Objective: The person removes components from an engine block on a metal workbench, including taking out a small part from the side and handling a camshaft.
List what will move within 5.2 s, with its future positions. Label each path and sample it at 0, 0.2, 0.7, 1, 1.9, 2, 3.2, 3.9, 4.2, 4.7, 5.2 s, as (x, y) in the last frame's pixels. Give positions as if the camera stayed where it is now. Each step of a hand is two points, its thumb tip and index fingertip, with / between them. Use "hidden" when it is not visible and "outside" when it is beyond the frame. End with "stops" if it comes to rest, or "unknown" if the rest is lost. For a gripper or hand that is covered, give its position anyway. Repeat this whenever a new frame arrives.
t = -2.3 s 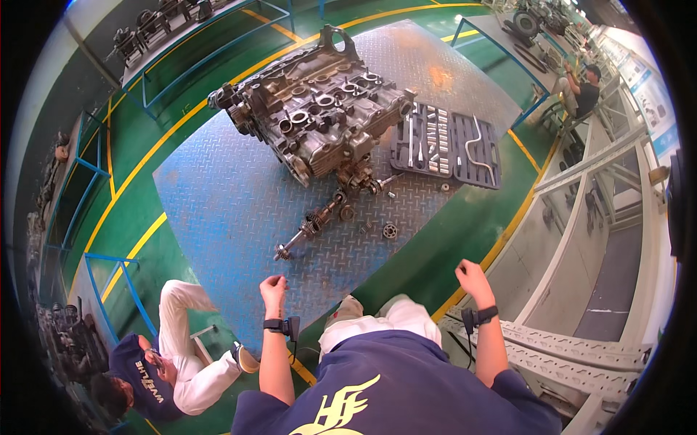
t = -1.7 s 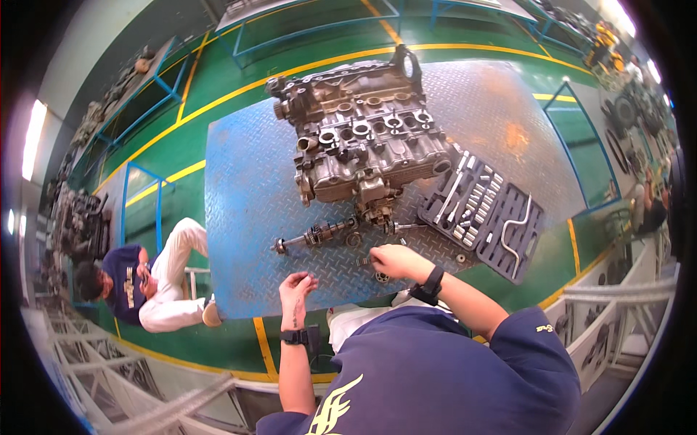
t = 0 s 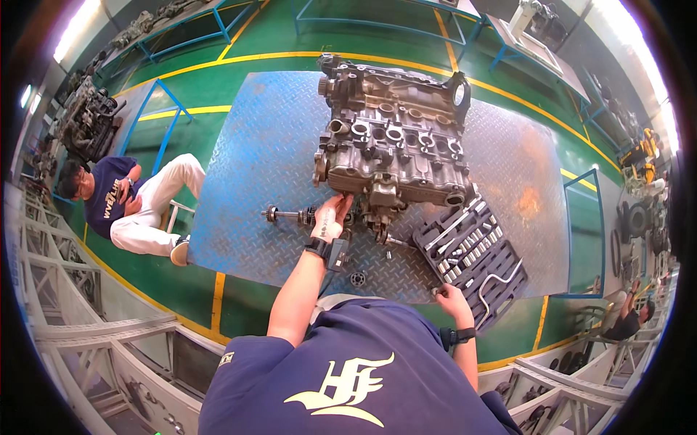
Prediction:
left hand: (338, 195)/(341, 194) (338, 196)/(338, 192) (342, 191)/(342, 192) (345, 192)/(346, 195) (325, 216)/(326, 220) (271, 223)/(275, 226) (201, 260)/(204, 263) (208, 260)/(208, 262) (207, 262)/(208, 263) (204, 266)/(207, 268) (200, 267)/(204, 269)
right hand: (439, 293)/(441, 291) (440, 291)/(441, 289) (406, 277)/(408, 274) (386, 257)/(395, 252) (371, 211)/(378, 210) (367, 212)/(375, 212) (353, 197)/(357, 202) (356, 195)/(353, 197) (368, 194)/(353, 196) (366, 195)/(360, 199) (352, 190)/(351, 195)

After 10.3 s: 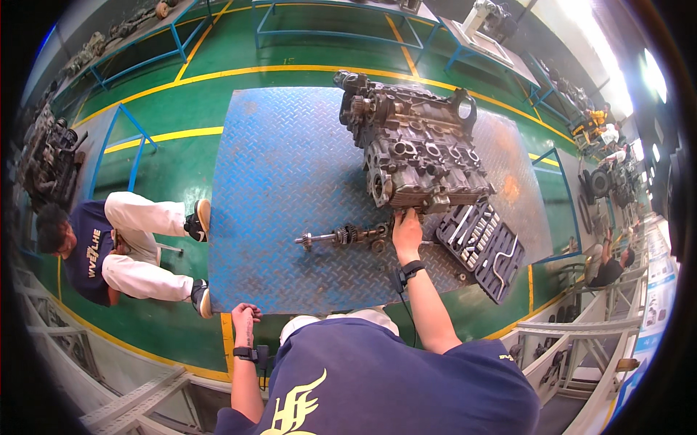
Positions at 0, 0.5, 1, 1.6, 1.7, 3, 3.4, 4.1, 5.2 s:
left hand: (250, 311)/(253, 306) (250, 317)/(253, 314) (251, 315)/(254, 312) (244, 317)/(245, 311) (245, 318)/(245, 313) (247, 316)/(250, 313) (247, 311)/(250, 311) (248, 310)/(250, 308) (236, 319)/(241, 318)
right hand: (400, 209)/(407, 212) (413, 205)/(391, 212) (405, 207)/(402, 217) (398, 214)/(407, 213) (400, 211)/(407, 213) (397, 211)/(406, 212) (407, 206)/(397, 214) (405, 207)/(395, 213) (394, 260)/(391, 261)

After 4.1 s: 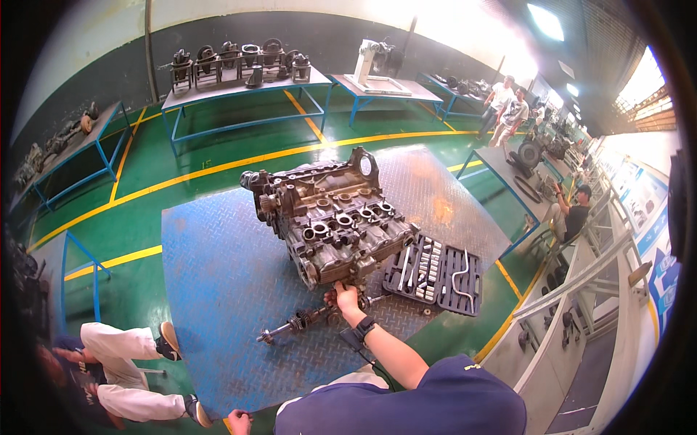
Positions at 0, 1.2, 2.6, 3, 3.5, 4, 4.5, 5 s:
left hand: (243, 411)/(244, 409) (236, 422)/(239, 419) outside outside outside outside outside outside
right hand: (338, 278)/(331, 286) (355, 323)/(353, 326) (316, 298)/(314, 291) (327, 310)/(328, 298) (328, 314)/(341, 299) (321, 313)/(336, 299) (319, 311)/(327, 295) (320, 304)/(330, 289)

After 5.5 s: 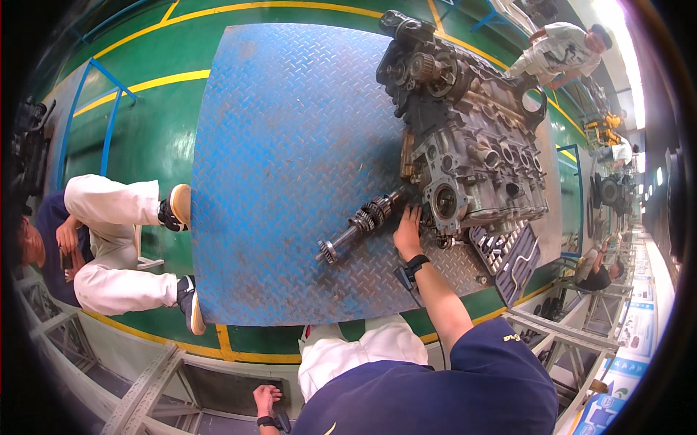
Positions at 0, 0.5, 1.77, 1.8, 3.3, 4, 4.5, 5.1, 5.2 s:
left hand: (270, 386)/(274, 386) (268, 385)/(273, 387) (266, 383)/(270, 383) (267, 384)/(271, 384) (324, 335)/(324, 339) (344, 319)/(342, 323) (340, 323)/(338, 327) (324, 348)/(323, 352) (317, 357)/(316, 360)
right hand: (400, 226)/(410, 203) (408, 218)/(408, 216) (448, 220)/(445, 222) (447, 220)/(444, 222) (440, 208)/(425, 211) (443, 212)/(443, 211) (446, 214)/(436, 220) (442, 209)/(424, 217) (442, 211)/(431, 219)

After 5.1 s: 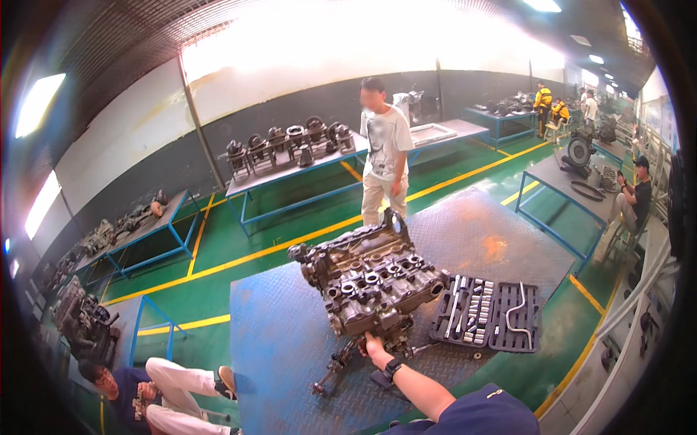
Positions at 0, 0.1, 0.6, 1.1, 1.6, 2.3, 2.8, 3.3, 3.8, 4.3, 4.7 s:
right hand: (366, 329)/(358, 340) (364, 330)/(360, 338) (361, 331)/(366, 333) (364, 327)/(365, 332) (366, 329)/(360, 338) (363, 330)/(368, 330) (368, 326)/(370, 328) (373, 321)/(361, 330) (365, 329)/(368, 328) (377, 327)/(373, 331) (377, 315)/(374, 319)

